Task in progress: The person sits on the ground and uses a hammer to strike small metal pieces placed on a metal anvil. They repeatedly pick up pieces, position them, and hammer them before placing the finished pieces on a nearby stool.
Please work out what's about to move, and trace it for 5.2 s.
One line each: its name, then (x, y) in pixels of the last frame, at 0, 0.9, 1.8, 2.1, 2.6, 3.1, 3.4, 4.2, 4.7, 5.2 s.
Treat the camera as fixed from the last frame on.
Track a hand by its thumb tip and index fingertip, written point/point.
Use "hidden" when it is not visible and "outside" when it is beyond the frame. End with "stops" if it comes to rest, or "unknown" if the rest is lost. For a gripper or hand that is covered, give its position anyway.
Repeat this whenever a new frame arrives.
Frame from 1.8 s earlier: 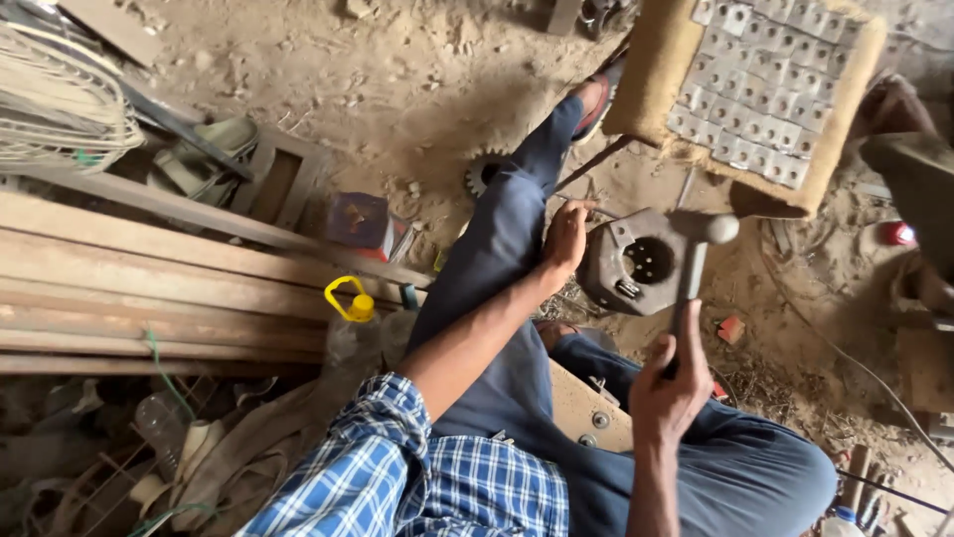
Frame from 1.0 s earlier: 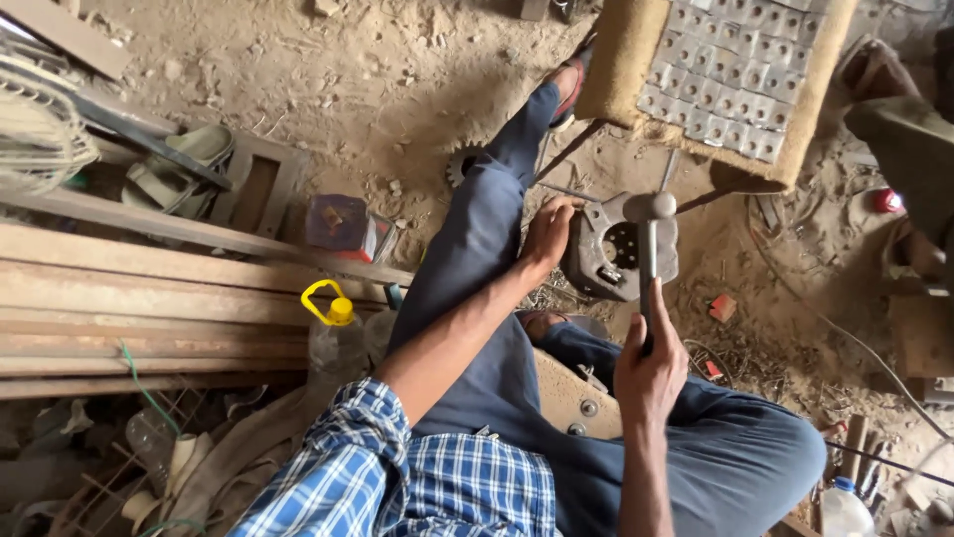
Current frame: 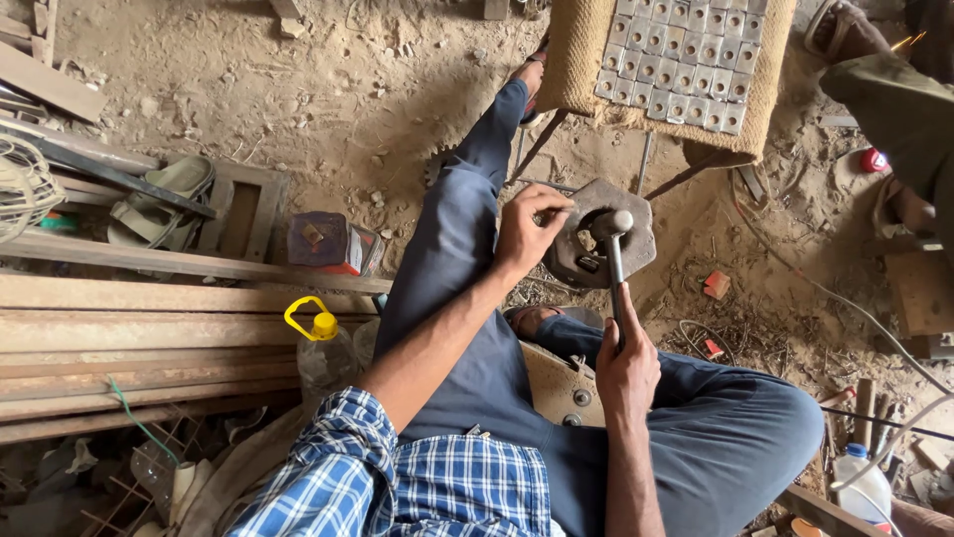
ball-peen hammer: (614, 264) (614, 263) (594, 236) (611, 239) (611, 262) (611, 261) (612, 263) (625, 240) (595, 239) (618, 257)
left hand: (568, 213)/(570, 206) (570, 210)/(570, 194) (538, 199)/(553, 188) (558, 199)/(561, 196) (565, 207)/(556, 203) (547, 215)/(564, 208) (570, 206)/(553, 175) (536, 206)/(560, 191) (530, 198)/(547, 187) (556, 202)/(553, 188)
right hand: (610, 322)/(628, 284) (608, 321)/(627, 282) (596, 294)/(608, 252) (612, 298)/(625, 256) (608, 322)/(624, 283) (609, 322)/(625, 282) (608, 322)/(625, 282) (618, 300)/(640, 265) (599, 300)/(611, 259) (613, 317)/(632, 280)

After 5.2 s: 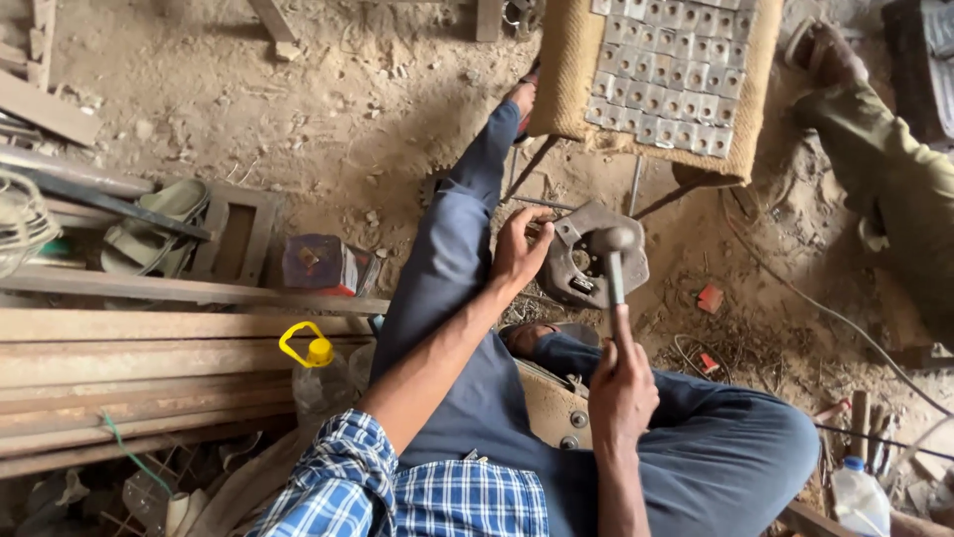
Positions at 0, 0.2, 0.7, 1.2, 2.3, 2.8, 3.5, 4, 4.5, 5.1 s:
small metal plate with hole: (566, 233) (565, 232) (565, 230) (564, 230) (558, 226) (530, 227) (543, 216) (529, 208) (577, 106) (586, 30)
left hand: (553, 223)/(549, 210) (570, 230)/(557, 214) (555, 220)/(560, 216) (537, 208)/(550, 208) (558, 231)/(553, 211) (535, 219)/(531, 205) (546, 224)/(542, 211) (544, 219)/(535, 201) (578, 104)/(562, 96) (585, 19)/(580, 4)

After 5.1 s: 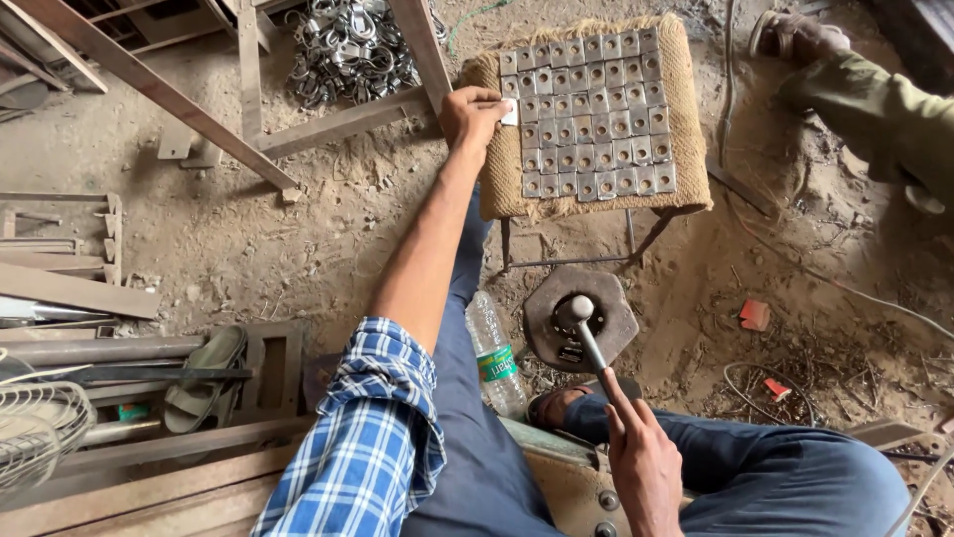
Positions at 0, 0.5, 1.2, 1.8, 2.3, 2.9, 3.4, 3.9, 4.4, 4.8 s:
left hand: (506, 103)/(498, 92) (513, 117)/(507, 98) (514, 118)/(506, 104) (507, 119)/(502, 102) (565, 369)/(559, 349) (572, 354)/(564, 348) (531, 307)/(529, 304) (530, 308)/(533, 292) (522, 290)/(523, 284) (518, 299)/(530, 296)

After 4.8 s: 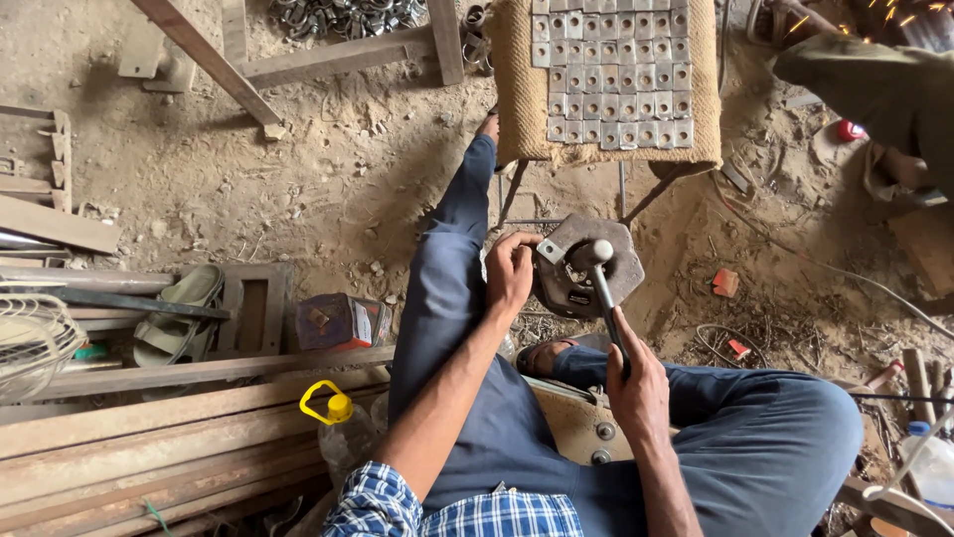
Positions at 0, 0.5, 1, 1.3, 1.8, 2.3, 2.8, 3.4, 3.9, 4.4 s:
ball-peen hammer: (602, 289) (600, 269) (580, 270) (595, 273) (573, 280) (572, 287) (603, 293) stops
small metal plate with hole: (550, 251) (554, 249) (547, 245) (554, 250) (541, 252) (538, 252) (549, 254) (507, 244) (514, 249) (515, 237)
left hand: (527, 245)/(539, 242) (522, 243)/(537, 239) (526, 240)/(541, 241) (521, 241)/(538, 239) (519, 234)/(540, 237) (515, 244)/(534, 242) (542, 254)/(537, 243) (520, 241)/(517, 233) (531, 248)/(517, 233) (519, 238)/(514, 223)
right hand: (612, 346)/(621, 305) (610, 328)/(617, 290) (597, 323)/(598, 288) (607, 333)/(614, 297) (594, 335)/(591, 297) (592, 342)/(588, 304) (610, 347)/(620, 310) stops

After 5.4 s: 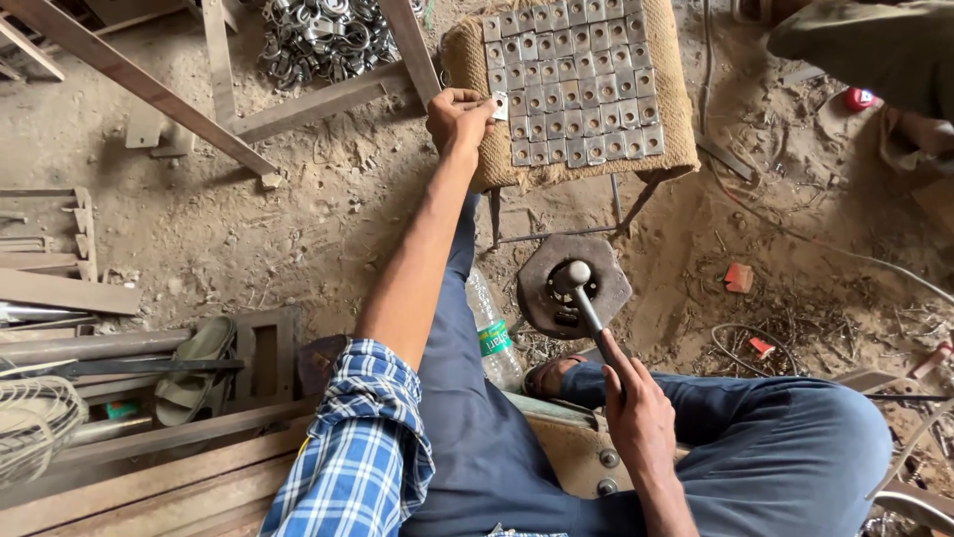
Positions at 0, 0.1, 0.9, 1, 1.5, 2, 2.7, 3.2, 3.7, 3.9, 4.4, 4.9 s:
left hand: (491, 103)/(479, 97) (492, 103)/(477, 98) (493, 78)/(483, 89) (505, 70)/(483, 74) (498, 84)/(481, 92) (493, 81)/(485, 86) (505, 92)/(500, 76) (498, 86)/(480, 77) (493, 82)/(488, 61) (489, 86)/(497, 72) (490, 85)/(484, 75) (497, 125)/(489, 113)

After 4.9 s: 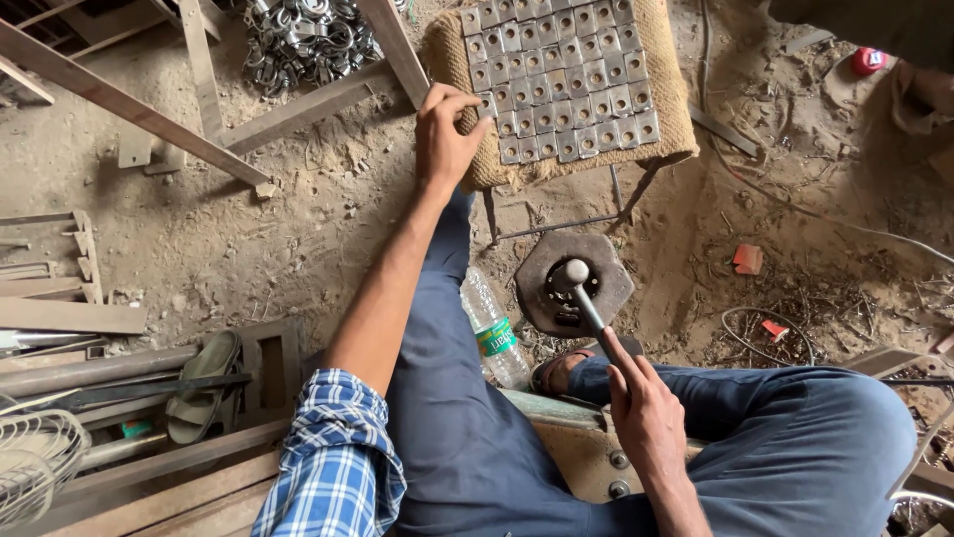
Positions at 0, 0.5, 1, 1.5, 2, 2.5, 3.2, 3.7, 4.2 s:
ball-peen hammer: (589, 309) (588, 308) (589, 311) (587, 313) (590, 312) (590, 311) (578, 303) (557, 301) (560, 305)
left hand: (486, 119)/(477, 106) (487, 112)/(478, 103) (499, 160)/(497, 167) (563, 318)/(557, 309) (521, 274)/(516, 266) (530, 270)/(516, 252) (502, 281)/(514, 256) (509, 277)/(526, 254) (499, 288)/(514, 257)
right hand: (612, 370)/(614, 324) (612, 370)/(613, 323) (613, 371)/(613, 325) (610, 371)/(609, 327) (609, 370)/(611, 328) (609, 371)/(611, 328) (604, 366)/(598, 323) (582, 360)/(576, 317) (587, 364)/(581, 324)

